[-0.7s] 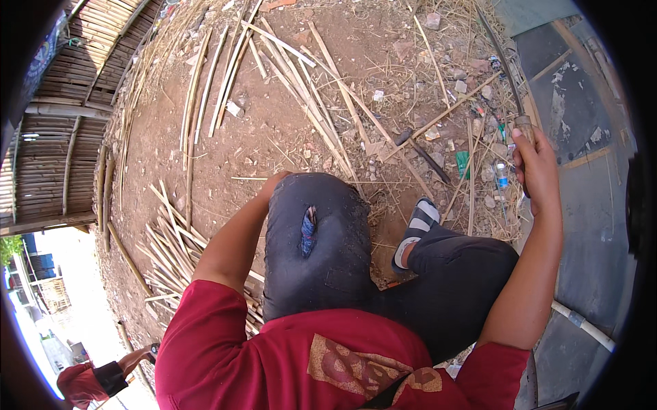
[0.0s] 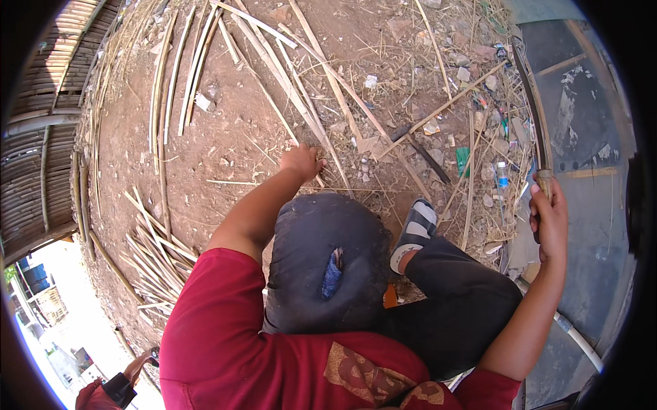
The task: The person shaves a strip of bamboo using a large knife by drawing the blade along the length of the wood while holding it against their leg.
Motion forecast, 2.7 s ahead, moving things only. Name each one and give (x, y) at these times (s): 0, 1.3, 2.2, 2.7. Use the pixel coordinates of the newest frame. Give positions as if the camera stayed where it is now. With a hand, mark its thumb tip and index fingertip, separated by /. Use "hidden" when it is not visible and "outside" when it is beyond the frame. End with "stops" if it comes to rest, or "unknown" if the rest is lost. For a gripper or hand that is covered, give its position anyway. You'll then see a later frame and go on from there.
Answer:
large knife with wooden handle: (537, 128) (538, 129) (505, 71) (462, 66)
flat pale bamboo strip: (284, 82) (265, 81) (214, 85) (176, 97)
thin bamboo strip: (277, 111) (245, 115) stops
left hand: (323, 163)/(314, 148) (297, 149)/(283, 138) (218, 140)/(228, 156) (193, 274)/(201, 268)
right hand: (536, 183)/(534, 177) (535, 188)/(535, 180) (511, 154)/(517, 137) (487, 200)/(506, 140)

